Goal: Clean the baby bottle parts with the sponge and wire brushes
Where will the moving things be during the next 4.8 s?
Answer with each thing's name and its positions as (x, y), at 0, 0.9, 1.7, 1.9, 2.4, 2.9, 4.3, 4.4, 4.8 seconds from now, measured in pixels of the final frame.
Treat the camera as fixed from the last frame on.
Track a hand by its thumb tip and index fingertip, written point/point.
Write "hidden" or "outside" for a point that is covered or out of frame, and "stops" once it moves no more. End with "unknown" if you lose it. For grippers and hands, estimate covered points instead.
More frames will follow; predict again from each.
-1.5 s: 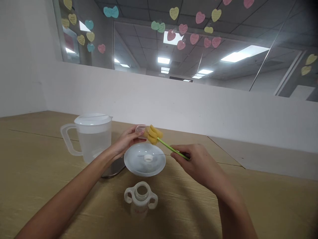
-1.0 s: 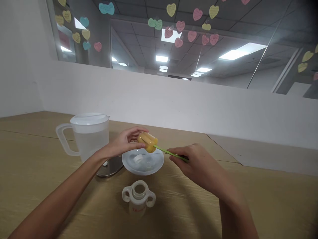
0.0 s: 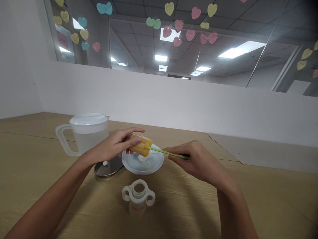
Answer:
yellow sponge brush with green handle: (157, 151) (163, 139) (161, 142) (162, 142) (162, 142) (162, 142) (157, 153) (156, 152) (156, 149)
clear bottle cap: (135, 143) (120, 137) (119, 156) (119, 156) (116, 157) stops
clear silicone nipple: (147, 164) (147, 164) (147, 164) (147, 164) (147, 164) (148, 164) (130, 146) (130, 145) (130, 142)
left hand: (140, 139)/(145, 133) (120, 140)/(125, 128) (120, 156)/(128, 151) (120, 154)/(129, 149) (140, 160)/(148, 156) (148, 164)/(150, 164) (141, 144)/(149, 143) (141, 144)/(148, 143) (143, 140)/(142, 140)
right hand: (170, 157)/(160, 154) (172, 147)/(177, 157) (172, 149)/(172, 158) (172, 149)/(170, 156) (172, 149)/(174, 159) (173, 150)/(177, 160) (166, 158)/(171, 169) (167, 156)/(170, 166) (167, 153)/(162, 154)

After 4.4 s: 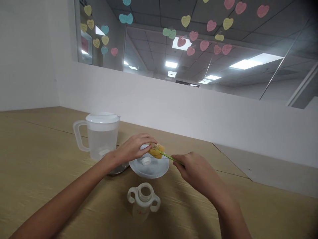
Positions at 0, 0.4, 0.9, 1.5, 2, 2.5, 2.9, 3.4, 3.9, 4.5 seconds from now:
yellow sponge brush with green handle: (166, 156) (166, 153) (160, 157) (164, 157) (166, 152) (167, 148) (164, 148) (164, 149) (170, 148) (170, 149)
clear silicone nipple: (154, 147) (153, 143) (148, 147) (156, 155) (155, 143) (146, 137) (149, 136) (146, 134) (128, 150) hidden
left hand: (152, 146)/(158, 146) (154, 143)/(152, 143) (151, 141)/(141, 147) (154, 153)/(156, 152) (152, 143)/(150, 142) (146, 137)/(143, 137) (148, 137)/(146, 137) (144, 134)/(143, 134) (131, 145)/(123, 147) unknown
right hand: (177, 162)/(179, 172) (177, 158)/(172, 159) (175, 161)/(173, 169) (175, 161)/(172, 167) (175, 158)/(176, 167) (178, 157)/(180, 165) (175, 157)/(176, 165) (175, 158)/(175, 166) (181, 157)/(177, 162) (181, 157)/(176, 160)

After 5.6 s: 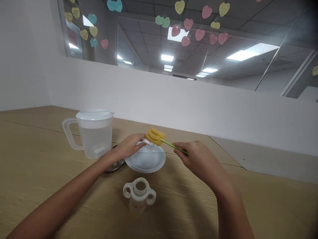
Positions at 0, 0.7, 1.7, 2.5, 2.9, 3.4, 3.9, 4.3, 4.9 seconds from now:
yellow sponge brush with green handle: (167, 143) (166, 135) (163, 144) (162, 145) (159, 146) (161, 143) (160, 144) (161, 144) (163, 144)
white screw ring: (147, 141) (141, 127) (144, 134) (142, 138) (140, 140) (143, 135) (141, 136) (143, 136) (129, 129)
left hand: (148, 144)/(150, 141) (145, 132)/(144, 120) (144, 137)/(147, 129) (138, 148)/(142, 133) (146, 131)/(145, 139) (143, 142)/(146, 128) (144, 133)/(145, 134) (142, 143)/(146, 131) (134, 129)/(133, 127)
right hand: (178, 149)/(172, 151) (177, 146)/(173, 152) (178, 152)/(168, 152) (172, 152)/(163, 150) (170, 154)/(160, 150) (172, 150)/(162, 147) (171, 153)/(161, 149) (173, 152)/(162, 149) (173, 152)/(166, 151)

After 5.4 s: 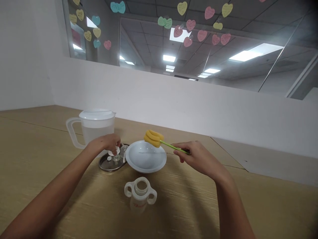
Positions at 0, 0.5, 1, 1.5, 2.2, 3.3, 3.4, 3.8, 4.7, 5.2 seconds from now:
yellow sponge brush with green handle: (166, 144) (166, 146) (167, 147) (171, 143) (172, 143) (179, 145) (178, 147) (178, 146) (177, 142) (182, 132)
white screw ring: (114, 151) (115, 159) (116, 161) (116, 158) stops
baby bottle with white handles: (140, 195) (140, 195) (140, 195) (140, 195) (140, 195) (140, 195) (140, 195) (140, 195) (140, 197) (142, 168)
left hand: (116, 154)/(119, 148) (119, 160)/(121, 153) (123, 161)/(122, 153) (135, 152)/(126, 154) (138, 206)/(155, 176) (131, 153)/(133, 158) (131, 153)/(134, 159) (131, 150)/(135, 155) (133, 214)/(157, 190) (132, 176)/(150, 159)
right hand: (176, 151)/(172, 157) (176, 153)/(172, 159) (177, 153)/(172, 159) (179, 150)/(176, 155) (178, 146)/(178, 149) (184, 148)/(185, 155) (184, 151)/(185, 157) (182, 150)/(182, 155) (180, 151)/(182, 152) (186, 142)/(184, 145)

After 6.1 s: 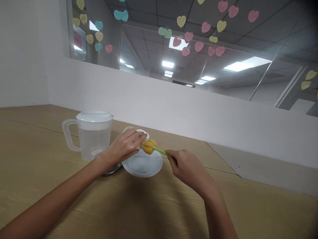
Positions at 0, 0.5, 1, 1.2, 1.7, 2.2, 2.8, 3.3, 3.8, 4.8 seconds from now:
yellow sponge brush with green handle: (159, 151) (153, 150) (144, 140) (143, 139) (147, 140) (161, 139) (194, 137) (181, 142) (169, 161) (165, 172)
baby bottle with white handles: (136, 138) (144, 145) (131, 134) (130, 134) (132, 136) (132, 136) (139, 135) (143, 147) (158, 197) (153, 206)
left hand: (137, 144)/(147, 137) (144, 149)/(150, 139) (137, 139)/(138, 127) (136, 138)/(138, 127) (138, 141)/(139, 129) (135, 139)/(139, 129) (137, 143)/(148, 144) (149, 149)/(150, 138) (158, 221)/(168, 191) (149, 226)/(167, 196)
right hand: (171, 158)/(171, 167) (158, 155)/(156, 159) (162, 144)/(166, 162) (160, 143)/(165, 158) (164, 147)/(157, 142) (191, 140)/(191, 132) (226, 141)/(227, 137) (196, 143)/(193, 140) (179, 168)/(175, 163) (172, 182)/(173, 181)

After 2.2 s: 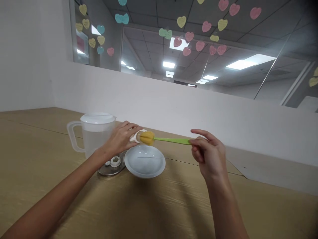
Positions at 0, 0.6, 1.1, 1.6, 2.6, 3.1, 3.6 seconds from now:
yellow sponge brush with green handle: (164, 139) (196, 137) (183, 142) (172, 162) (168, 172) (167, 169) (167, 169)
baby bottle with white handles: (134, 137) (142, 136) (146, 147) (162, 198) (157, 207) (152, 204) (152, 204)
left hand: (138, 140)/(141, 130) (140, 144)/(151, 144) (152, 149)/(152, 138) (162, 222)/(172, 192) (153, 227)/(170, 196) (126, 137)/(125, 140) (122, 153)/(120, 152)
right hand: (194, 140)/(194, 132) (230, 141)/(231, 137) (199, 143)/(196, 140) (182, 169)/(178, 163) (175, 182)/(177, 182) (179, 169)/(180, 168) (167, 155)/(168, 158)

